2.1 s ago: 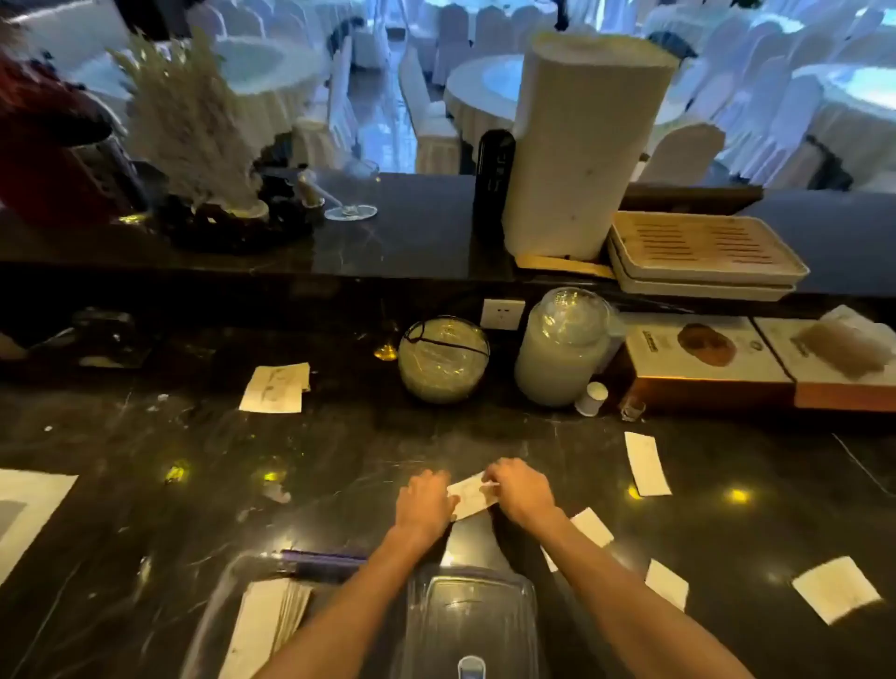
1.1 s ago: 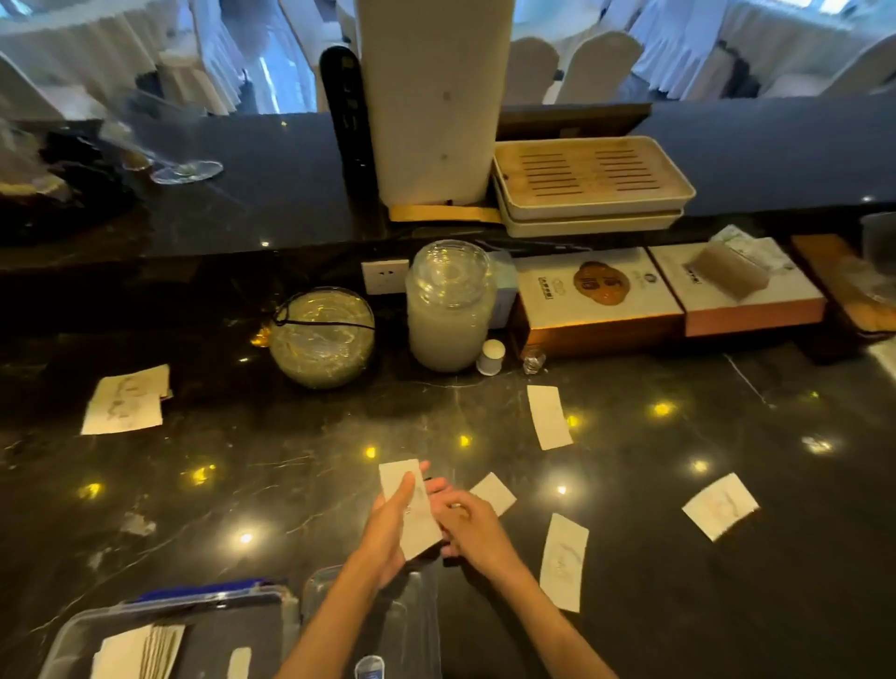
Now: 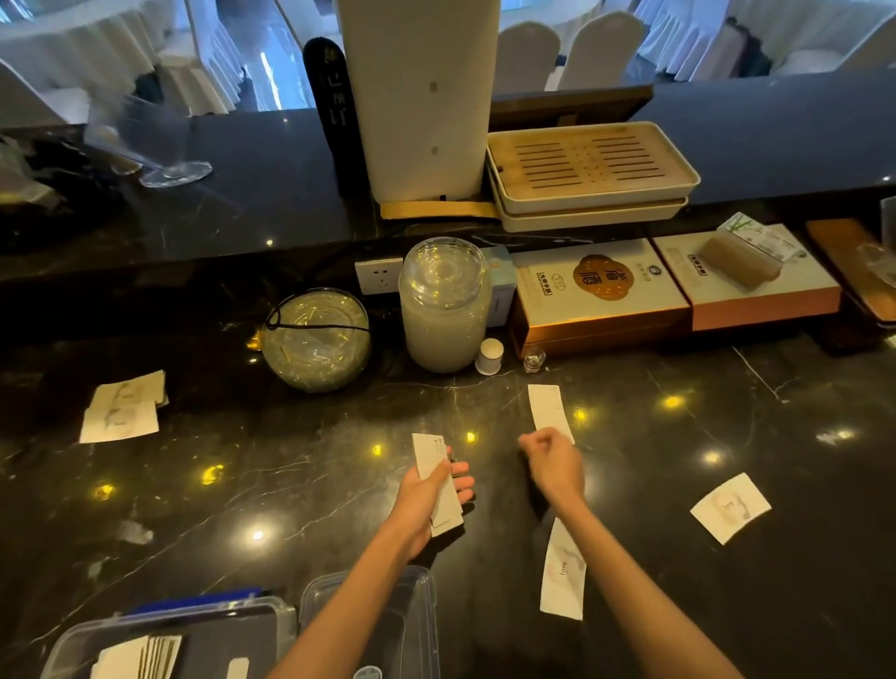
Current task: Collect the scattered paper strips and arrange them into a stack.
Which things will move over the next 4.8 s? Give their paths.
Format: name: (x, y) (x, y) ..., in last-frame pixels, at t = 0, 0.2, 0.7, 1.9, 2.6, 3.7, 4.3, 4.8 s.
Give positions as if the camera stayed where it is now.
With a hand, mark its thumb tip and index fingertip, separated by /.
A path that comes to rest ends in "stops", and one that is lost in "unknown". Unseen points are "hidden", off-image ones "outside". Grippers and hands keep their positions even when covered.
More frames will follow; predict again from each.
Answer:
white paper strips bundle: (438, 483) (436, 474) (438, 475) (478, 511) (515, 563) (514, 534) (520, 606) (548, 647)
white paper strip: (549, 412) (546, 415) (497, 460) hidden hidden hidden hidden hidden
white paper strip with print: (729, 507) (729, 507) (729, 507) (729, 507) (729, 507) (553, 506) hidden hidden
left hand: (451, 463)/(455, 458) (449, 452)/(453, 454) (456, 446)/(446, 431) (485, 463)/(488, 457) (544, 524)/(534, 514) (523, 487)/(516, 486) (547, 619)/(547, 568) outside/(574, 634)
right hand: (526, 439)/(523, 444) (547, 417)/(575, 413) (508, 477)/(502, 476) (546, 508)/(545, 492) (570, 563)/(574, 542) (563, 509)/(567, 488) (515, 635)/(512, 578) (546, 676)/(539, 625)

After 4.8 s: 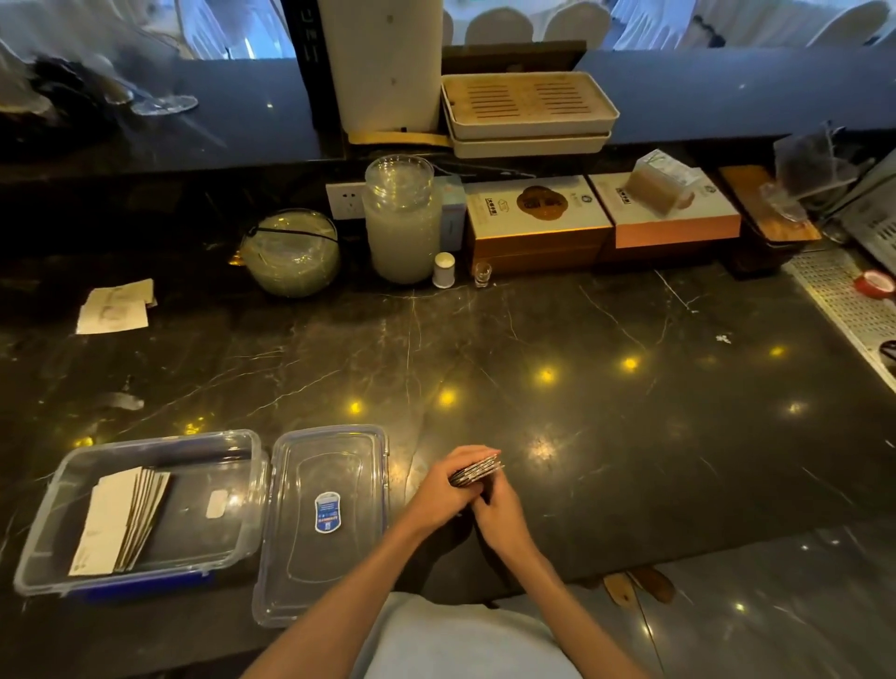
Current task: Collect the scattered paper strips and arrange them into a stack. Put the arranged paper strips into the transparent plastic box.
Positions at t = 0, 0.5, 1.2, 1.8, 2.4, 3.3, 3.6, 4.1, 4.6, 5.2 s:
white paper strips bundle: (476, 470) (427, 436) (144, 465) (165, 508) (177, 505) hidden hidden hidden hidden hidden
pile of printed paper strips: (115, 307) (115, 307) (115, 307) (115, 307) (115, 307) (120, 305) (133, 309) (128, 312) (129, 306) (112, 326)
left hand: (475, 488)/(495, 453) (439, 447)/(448, 422) (102, 457)/(93, 422) (158, 521)/(169, 502) (172, 504)/(189, 486) (100, 317)/(101, 292) (119, 323)/(107, 277) (116, 321)/(114, 304) (112, 312)/(107, 282) (110, 335)/(83, 294)
right hand: (474, 495)/(471, 461) (438, 470)/(451, 429) (186, 454)/(172, 438) (171, 514)/(181, 485) (174, 503)/(186, 474) (114, 304)/(136, 299) (129, 305)/(167, 281) (124, 318)/(144, 301) (132, 315)/(151, 279) (133, 340)/(112, 304)

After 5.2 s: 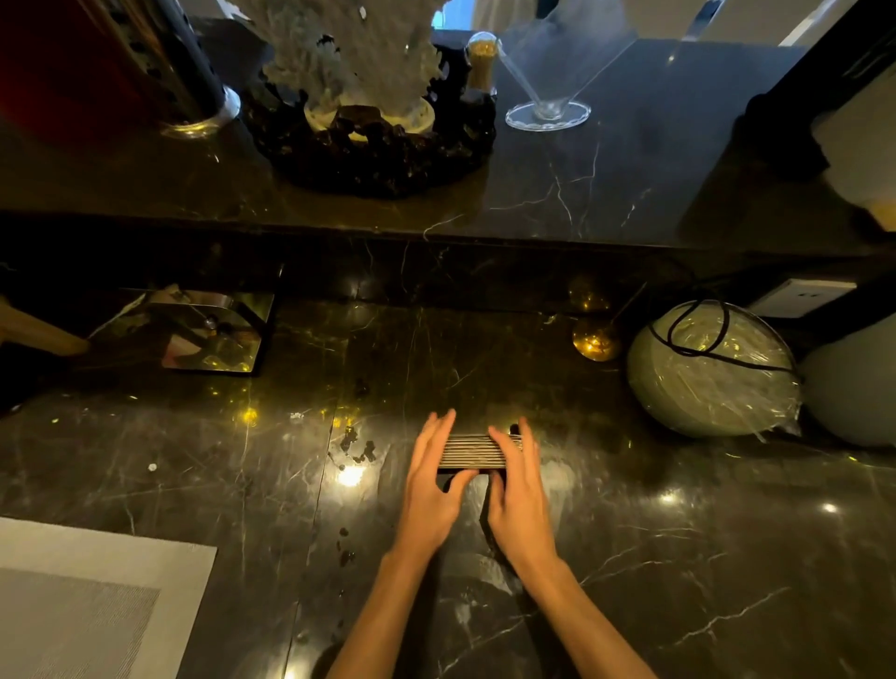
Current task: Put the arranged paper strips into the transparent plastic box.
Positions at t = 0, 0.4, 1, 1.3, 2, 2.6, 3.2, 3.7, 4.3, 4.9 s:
pile of printed paper strips: (475, 451) (476, 441) (490, 456) (546, 564) outside outside outside outside outside outside
left hand: (475, 466)/(456, 409) (467, 458)/(456, 407) (471, 464)/(465, 435) (539, 580)/(516, 566) outside outside outside outside outside outside
right hand: (495, 472)/(487, 427) (494, 464)/(498, 416) (509, 476)/(508, 424) (576, 572)/(576, 525) outside outside outside outside outside outside

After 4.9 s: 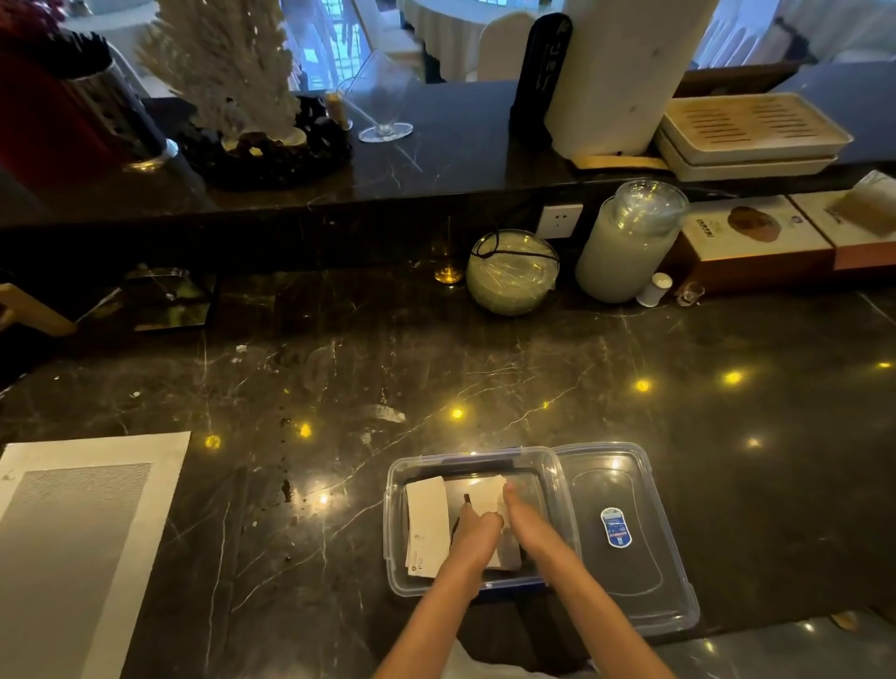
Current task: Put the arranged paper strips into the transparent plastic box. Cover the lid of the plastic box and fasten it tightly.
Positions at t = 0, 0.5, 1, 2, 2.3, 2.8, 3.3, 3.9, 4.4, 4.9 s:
clear plastic lid with blue label: (619, 532) (619, 532) (619, 532) (629, 501) (543, 444) (475, 501) (476, 506) (476, 508) (476, 511) (477, 503)
left hand: (498, 516)/(488, 505) (492, 520)/(487, 506) (572, 440)/(578, 451) (607, 415)/(617, 401) (472, 411)/(471, 387) (394, 520)/(389, 505) (396, 517)/(386, 510) (403, 523)/(386, 503) (404, 524)/(383, 492) (445, 467)/(425, 436)
right hand: (508, 481)/(501, 500) (507, 482)/(498, 502) (648, 506)/(636, 505) (699, 591)/(699, 571) (633, 481)/(650, 456) (555, 485)/(556, 458) (556, 496)/(561, 467) (555, 494)/(564, 465) (553, 495)/(565, 467) (543, 528)/(583, 501)

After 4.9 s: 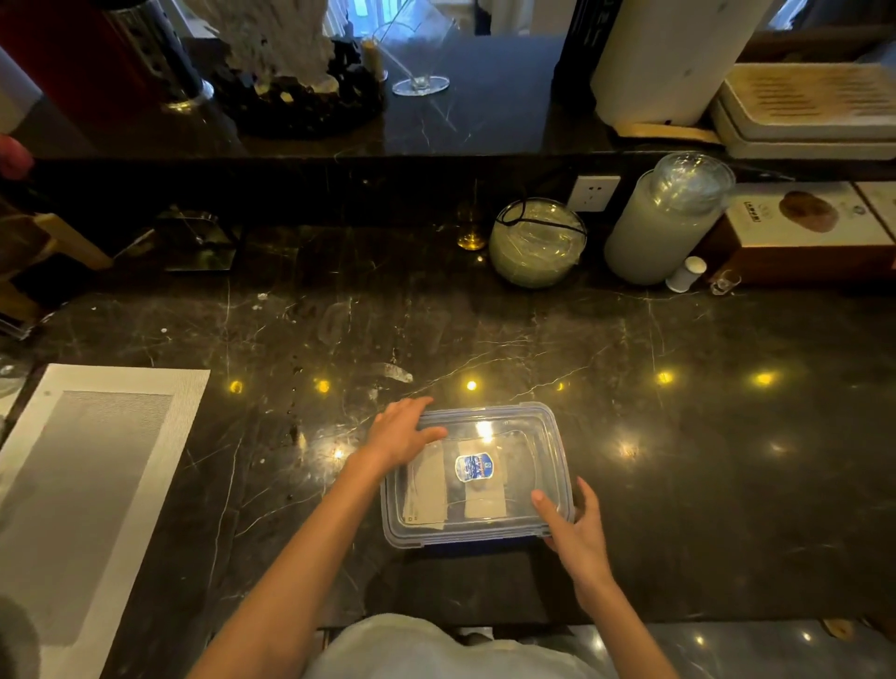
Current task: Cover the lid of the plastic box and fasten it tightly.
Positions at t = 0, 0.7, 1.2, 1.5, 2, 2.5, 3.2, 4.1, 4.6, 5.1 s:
clear plastic box with blue latches: (476, 479) (489, 466) (489, 464) (491, 465) (490, 466) (494, 467) (503, 444) (462, 419) (462, 372) (390, 279)
clear plastic lid with blue label: (476, 469) (488, 456) (489, 454) (491, 456) (490, 456) (493, 457) (502, 434) (462, 412) (461, 363) (388, 268)
pile of printed paper strips: (484, 483) (491, 448) (490, 447) (491, 448) (491, 449) (493, 448) (488, 429) (458, 421) (458, 374) (388, 287)
thick stack of white paper strips: (426, 484) (495, 510) (496, 510) (497, 510) (495, 509) (500, 511) (526, 473) (505, 416) (500, 366) (426, 274)
left hand: (445, 429)/(429, 398) (460, 481)/(433, 465) (447, 467)/(425, 454) (447, 463)/(440, 448) (446, 460)/(435, 443) (456, 461)/(452, 459) (440, 377)/(441, 374) (438, 476)/(432, 430) (441, 427)/(432, 386) (375, 321)/(366, 287)
right hand: (533, 497)/(578, 477) (526, 384)/(557, 377) (527, 456)/(540, 446) (528, 456)/(530, 451) (529, 459)/(557, 452) (544, 455)/(560, 443) (551, 474)/(567, 465) (520, 463)/(531, 420) (486, 424)/(505, 379) (419, 321)/(419, 280)

